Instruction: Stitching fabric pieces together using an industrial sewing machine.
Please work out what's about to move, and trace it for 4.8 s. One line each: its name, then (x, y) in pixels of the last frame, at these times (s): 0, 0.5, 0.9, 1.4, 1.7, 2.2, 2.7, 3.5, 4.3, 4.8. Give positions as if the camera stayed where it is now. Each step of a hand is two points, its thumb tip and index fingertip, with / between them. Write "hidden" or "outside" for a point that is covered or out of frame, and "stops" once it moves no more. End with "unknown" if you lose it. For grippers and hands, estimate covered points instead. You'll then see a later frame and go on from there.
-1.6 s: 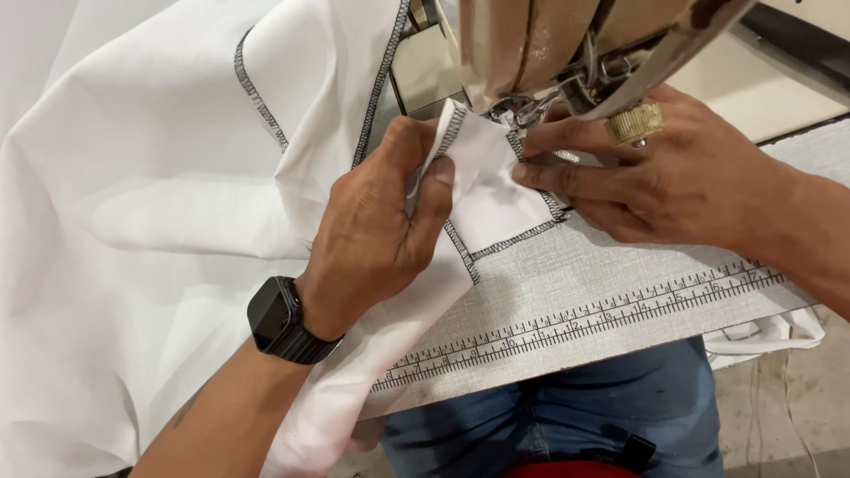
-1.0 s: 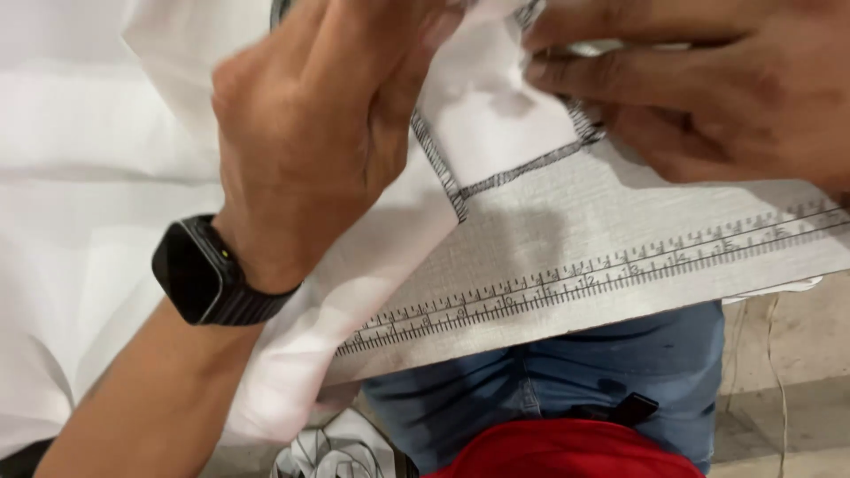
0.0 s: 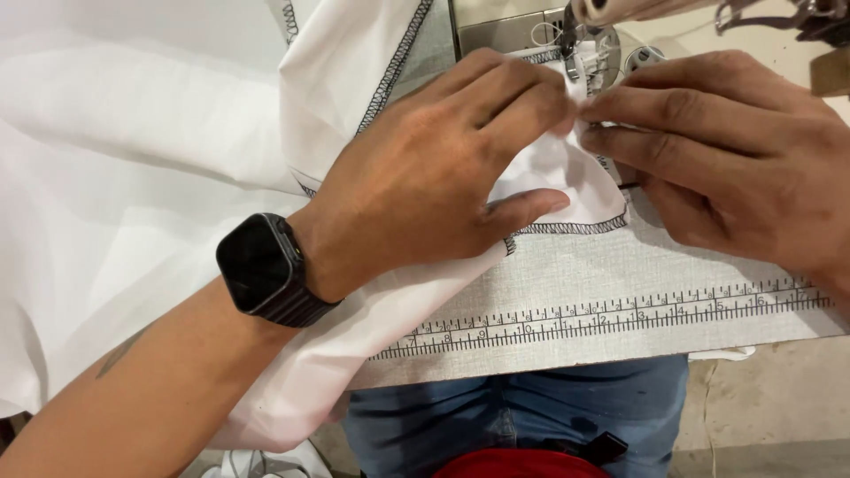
white garment with dark stitched edges: (212, 159) (191, 156) (183, 139) (182, 91) (182, 56) (180, 44) (157, 68) (193, 81) (192, 57) (206, 57)
left hand: (560, 203)/(554, 126) (556, 202)/(564, 124) (554, 215)/(569, 132) (553, 204)/(578, 126) (555, 205)/(584, 130) (564, 201)/(596, 125) (562, 244)/(574, 158) (594, 165)/(587, 123) (548, 231)/(565, 189) (564, 229)/(571, 197)
right hand: (633, 162)/(593, 131) (632, 134)/(596, 100) (629, 151)/(585, 105) (642, 156)/(607, 98) (649, 158)/(614, 105) (652, 168)/(622, 109) (598, 255)/(628, 187) (600, 232)/(608, 204) (625, 284)/(590, 219) (624, 260)/(620, 198)

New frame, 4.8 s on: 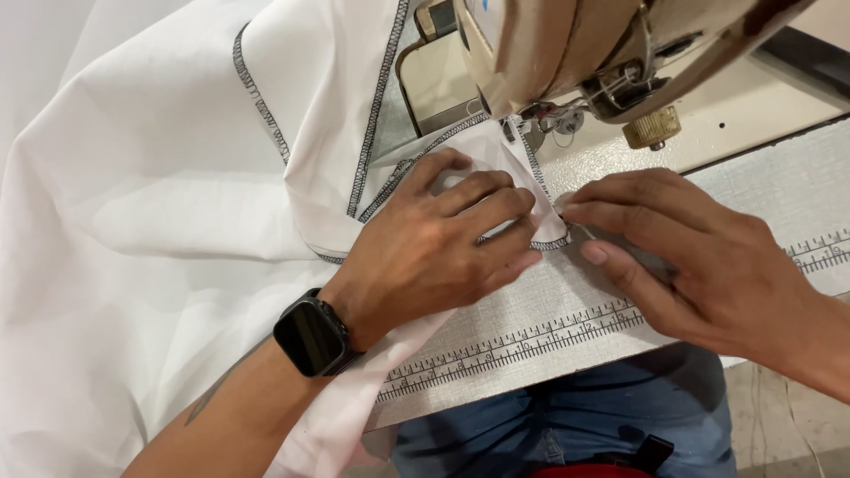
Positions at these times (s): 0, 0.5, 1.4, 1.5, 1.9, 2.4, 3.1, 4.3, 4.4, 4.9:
white garment with dark stitched edges: (232, 206) (230, 226) (227, 231) (228, 228) (223, 222) (215, 237) (250, 186) (213, 244) (217, 245) (224, 238)
left hand: (533, 254)/(530, 227) (522, 218)/(509, 168) (521, 263)/(535, 240) (513, 254)/(536, 236) (528, 227)/(520, 201) (545, 249)/(533, 184) (556, 233)/(553, 178) (517, 250)/(511, 229) (524, 235)/(510, 215) (510, 233)/(528, 206)
right hand: (597, 267)/(573, 216) (559, 280)/(547, 229) (572, 276)/(555, 231) (573, 276)/(555, 229) (569, 254)/(580, 191) (580, 217)/(583, 180) (584, 224)/(578, 179) (587, 255)/(580, 224) (582, 243)/(579, 208) (594, 257)/(560, 231)

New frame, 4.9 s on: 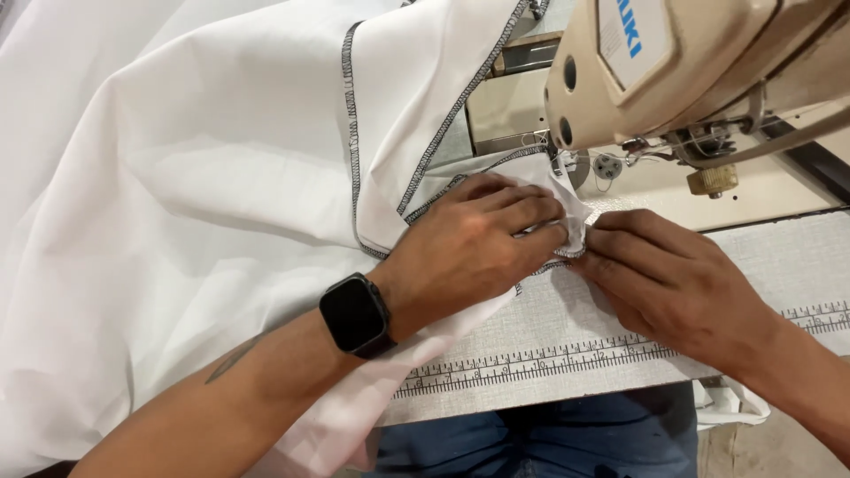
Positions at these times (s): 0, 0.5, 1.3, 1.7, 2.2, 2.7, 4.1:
white garment with dark stitched edges: (279, 206) (289, 195) (284, 207) (285, 206) (281, 196) (289, 229) (285, 210)
left hand: (541, 249)/(562, 229) (535, 247)/(561, 235) (558, 280)/(566, 218) (557, 281)/(571, 222) (550, 279)/(566, 217) (552, 251)/(556, 240) (541, 243)/(562, 241)
right hand: (601, 286)/(580, 257) (607, 272)/(601, 240) (607, 277)/(587, 235) (606, 297)/(586, 250) (595, 289)/(576, 240) (610, 266)/(589, 234) (601, 277)/(594, 245)

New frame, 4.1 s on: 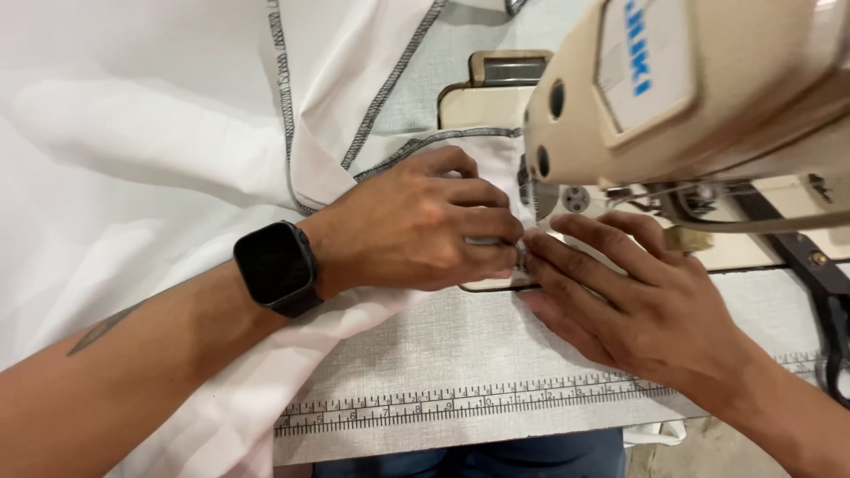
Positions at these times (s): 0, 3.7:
white garment with dark stitched edges: (226, 173) (146, 228)
large black tailor's scissors: (815, 258) (720, 325)
left hand: (486, 254)/(506, 254) (427, 283)/(437, 260)
right hand: (536, 294)/(534, 261) (785, 410)/(764, 402)

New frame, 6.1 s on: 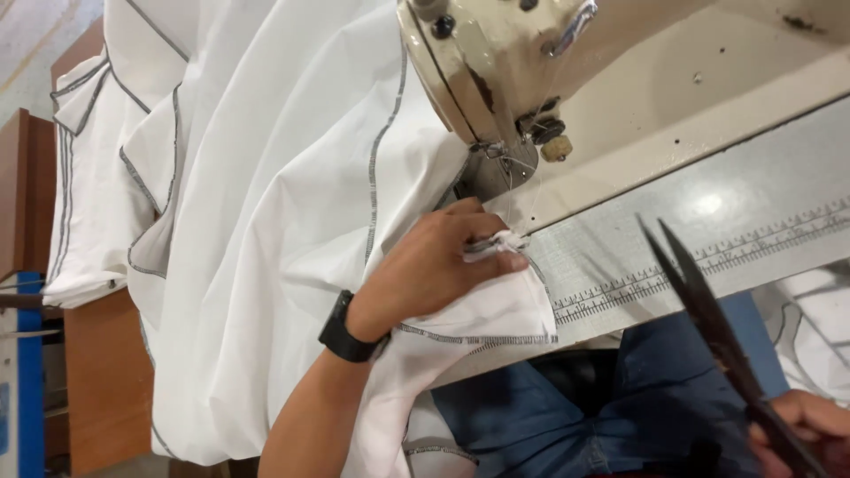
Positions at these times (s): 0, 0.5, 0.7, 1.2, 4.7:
white garment with dark stitched edges: (312, 219) (295, 267) (294, 274) (300, 276) (362, 203)
large black tailor's scissors: hidden (645, 304) (625, 307) (616, 307) (835, 130)
left hand: (514, 267)/(500, 234) (512, 275)/(512, 259) (509, 290)/(504, 283) (504, 291)/(505, 278) (507, 237)/(513, 209)

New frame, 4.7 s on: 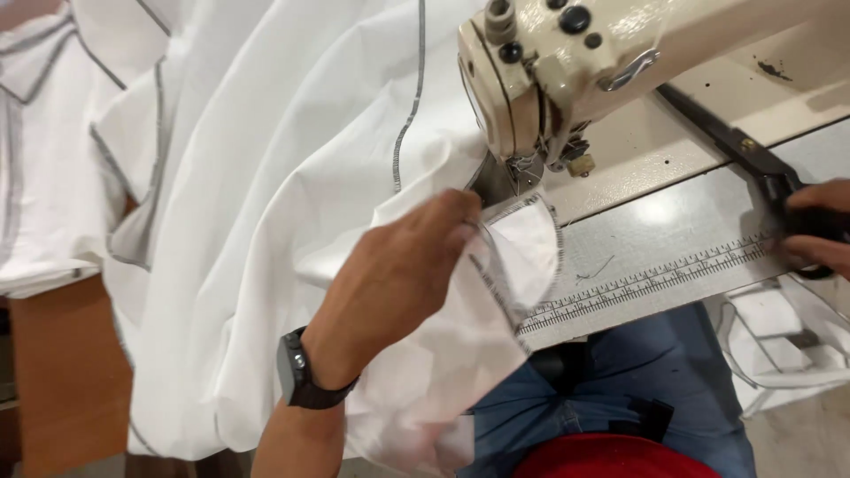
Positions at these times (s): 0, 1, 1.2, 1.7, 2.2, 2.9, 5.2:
white garment with dark stitched edges: (325, 219) (341, 329) (332, 320) (324, 323) (317, 353) (337, 279) hidden
large black tailor's scissors: (749, 149) (746, 207) stops
left hand: (471, 251)/(477, 224) (468, 309)/(443, 218) (496, 202)/(508, 184) (518, 357)/(479, 239) (348, 267)/(333, 225) (325, 238)/(293, 205) unknown
right hand: (786, 241)/(796, 216) (602, 323)/(567, 254) (569, 317)/(572, 280) (600, 346)/(579, 298) (611, 384)/(622, 369) (598, 391)/(579, 358) (649, 347)/(657, 342)

